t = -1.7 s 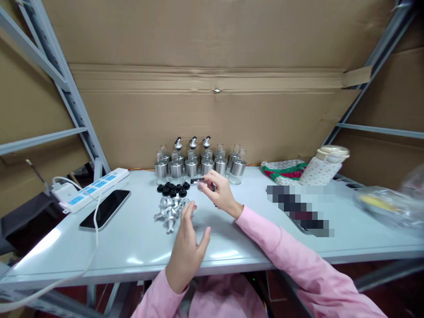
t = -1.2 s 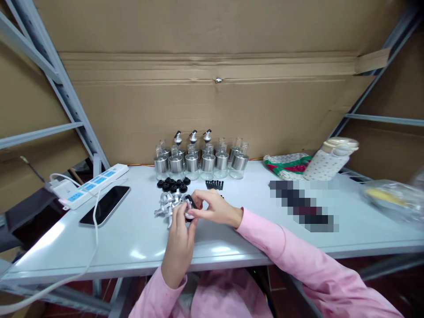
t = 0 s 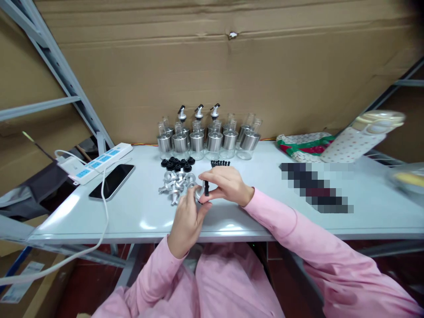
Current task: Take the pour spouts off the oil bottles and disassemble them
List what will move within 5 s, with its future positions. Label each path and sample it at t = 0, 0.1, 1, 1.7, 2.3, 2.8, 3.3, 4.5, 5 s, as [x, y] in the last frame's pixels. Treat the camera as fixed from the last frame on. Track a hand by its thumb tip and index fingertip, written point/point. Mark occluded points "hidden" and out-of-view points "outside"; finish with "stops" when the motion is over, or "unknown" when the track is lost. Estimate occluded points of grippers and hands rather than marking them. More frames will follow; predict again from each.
silver pour spout body: [200, 193] [201, 196] [205, 194] [209, 195] [208, 195] stops
black spout lever: [207, 187] [209, 188] [225, 153] [232, 164] [229, 166] hidden hidden hidden hidden
small black spout tip: hidden hidden [209, 179] [213, 181] [213, 181] [211, 182] [209, 180] [224, 164] [227, 173]
left hand: [208, 201]/[203, 189] [209, 201]/[205, 195] [206, 201]/[209, 208] [210, 203]/[211, 208] [208, 203]/[211, 209] [204, 200]/[212, 210] [203, 199]/[211, 207] stops
right hand: [201, 202]/[197, 182] [201, 204]/[201, 183] [226, 146]/[226, 152] [242, 166]/[230, 166] [236, 165]/[226, 161] [214, 183]/[208, 183] [212, 181]/[208, 182] [225, 166]/[225, 166] [231, 173]/[226, 174]

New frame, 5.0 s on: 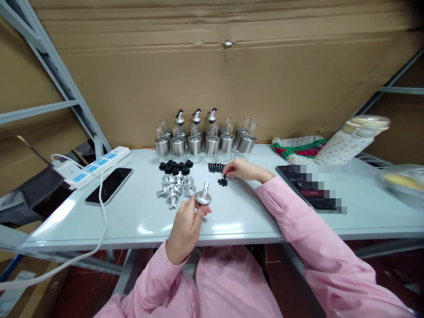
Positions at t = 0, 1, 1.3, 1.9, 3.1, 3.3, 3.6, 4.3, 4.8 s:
silver pour spout body: [203, 196] [203, 196] [205, 197] [209, 169] [202, 174] [203, 174] [206, 172] [209, 172] [212, 175]
black ribbed stopper: hidden hidden hidden [203, 167] [195, 174] [196, 172] [198, 170] [202, 173] [204, 174]
left hand: [204, 203]/[208, 209] [202, 202]/[208, 212] [203, 202]/[209, 213] [206, 169]/[200, 177] [198, 179]/[195, 178] [199, 176]/[198, 177] [200, 173]/[199, 175] [200, 180]/[202, 172] [199, 178]/[203, 171]
right hand: [228, 175]/[223, 177] [219, 174]/[214, 172] [211, 194]/[205, 191] [212, 174]/[211, 170] [206, 177]/[203, 176] [209, 176]/[203, 171] [208, 176]/[208, 172] [207, 159]/[216, 178] [205, 169]/[219, 175]

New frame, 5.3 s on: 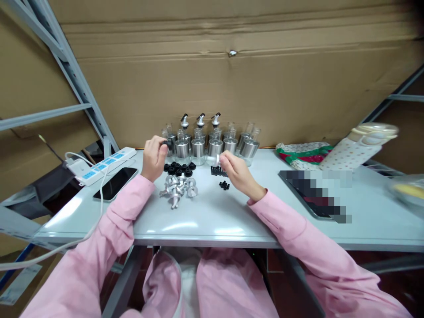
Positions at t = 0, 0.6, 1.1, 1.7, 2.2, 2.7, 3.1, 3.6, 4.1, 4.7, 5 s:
silver pour spout body: [217, 160] [213, 162] [210, 166] [192, 193] hidden hidden hidden hidden hidden hidden hidden
black ribbed stopper: [168, 144] [181, 162] [183, 167] hidden hidden hidden hidden hidden hidden hidden hidden
glass oil bottle with steel sleeve: [216, 135] [216, 135] [216, 135] [216, 135] [216, 135] [216, 135] [216, 135] [216, 135] [221, 101] [215, 197] [210, 206]
silver pour spout body: [216, 121] [216, 121] [216, 121] [216, 121] [216, 121] [216, 121] [216, 121] [216, 120] [237, 71] [213, 155] [204, 170]
black spout lever: [218, 114] [218, 114] [218, 114] [218, 114] [218, 114] [218, 114] [218, 114] [219, 113] [247, 59] [212, 142] [205, 157]
left hand: [170, 148]/[173, 147] [180, 163]/[183, 159] [182, 165]/[186, 163] [179, 175]/[186, 167] [186, 210]/[195, 182] [186, 201]/[197, 187] [187, 202]/[197, 190] [212, 244]/[233, 228] [217, 263]/[235, 221] [216, 223]/[224, 197] [217, 233]/[221, 215]
right hand: [218, 158]/[218, 167] [214, 162]/[214, 161] [213, 166]/[212, 164] [195, 192]/[195, 192] [195, 198]/[196, 195] [199, 180]/[198, 182] [225, 113]/[219, 109] [216, 118]/[217, 115] [248, 62]/[244, 59] [216, 139]/[218, 140] [214, 156]/[210, 153]

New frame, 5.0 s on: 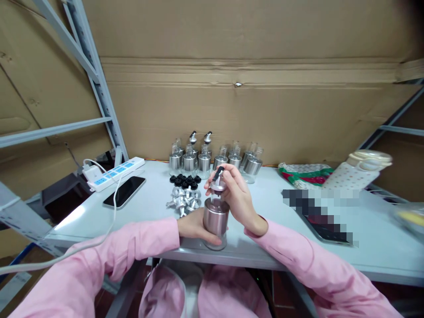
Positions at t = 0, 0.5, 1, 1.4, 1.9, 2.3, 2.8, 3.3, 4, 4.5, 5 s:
glass oil bottle with steel sleeve: [216, 220] [215, 222] [215, 223] [216, 223] [216, 222] [217, 220] [216, 220] [226, 191] [223, 161] [220, 159] [222, 153]
silver pour spout body: [217, 184] [216, 186] [214, 187] [218, 185] [224, 183] [231, 178] [241, 194] [250, 162] [236, 144] [224, 151] [223, 183]
black spout lever: [219, 173] [216, 177] [213, 178] [219, 175] [228, 173] [239, 169] [240, 193] [247, 159] [232, 142] [221, 150] [217, 181]
left hand: [223, 247]/[226, 230] [225, 249]/[225, 227] [224, 250]/[227, 227] [224, 249]/[225, 229] [223, 250]/[223, 231] [222, 252]/[227, 231] [222, 252]/[225, 231] [219, 233]/[225, 211] [218, 220]/[225, 217] [219, 219]/[224, 219] [221, 215]/[223, 210]
right hand: [223, 172]/[218, 169] [213, 191]/[207, 186] [214, 191]/[206, 184] [220, 189]/[213, 184] [230, 186]/[219, 183] [235, 178]/[225, 174] [221, 196]/[222, 191] [231, 162]/[237, 164] [227, 142]/[230, 143] [218, 150]/[221, 150] [215, 180]/[224, 188]

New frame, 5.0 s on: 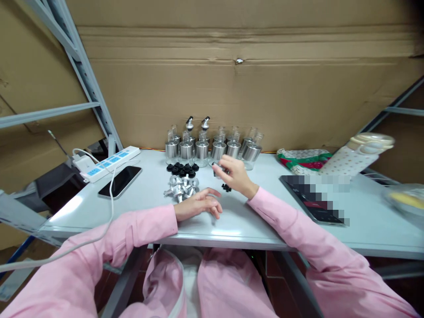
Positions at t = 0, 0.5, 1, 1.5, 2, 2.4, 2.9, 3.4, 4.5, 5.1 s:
silver pour spout body: [222, 170] [206, 197] [206, 202] [208, 207] [208, 205] [207, 205] [206, 204] stops
black spout lever: [216, 168] [211, 193] [212, 200] [213, 198] [213, 191] [213, 186] [213, 179] [233, 165] [233, 172] [232, 174]
left hand: [220, 202]/[221, 197] [212, 213]/[207, 210] [219, 223]/[213, 215] [222, 223]/[216, 222] [222, 218]/[217, 221] [220, 217]/[216, 222] [220, 218]/[216, 217] [219, 218]/[217, 217] [220, 218]/[217, 218] [215, 208]/[217, 217]
right hand: [214, 167]/[223, 175] [205, 205]/[208, 190] [204, 213]/[216, 198] [206, 204]/[214, 196] [207, 197]/[213, 197] [207, 197]/[214, 199] [212, 172]/[217, 181] [227, 167]/[236, 166] [234, 171]/[232, 170] [230, 170]/[230, 170]

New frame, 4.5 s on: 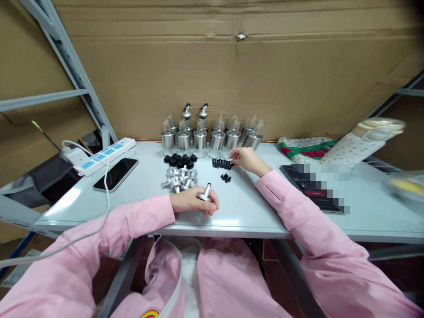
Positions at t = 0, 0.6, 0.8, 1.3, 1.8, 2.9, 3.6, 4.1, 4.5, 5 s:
small black spout tip: [209, 185] [207, 182] [207, 181] [208, 184] [214, 165] [228, 171] [226, 176] [226, 177] hidden hidden
left hand: [217, 210]/[215, 208] [213, 199]/[215, 207] [210, 199]/[215, 207] [212, 203]/[222, 212] [217, 206]/[220, 209] [217, 203]/[221, 209] [215, 201]/[220, 208] stops
right hand: [233, 161]/[230, 160] [229, 160]/[229, 160] [216, 172]/[213, 172] [208, 186]/[216, 192] [218, 168]/[215, 166] [231, 174]/[230, 175] [233, 180]/[226, 178] [236, 179]/[222, 178] [235, 175]/[218, 180] [226, 174]/[216, 177]

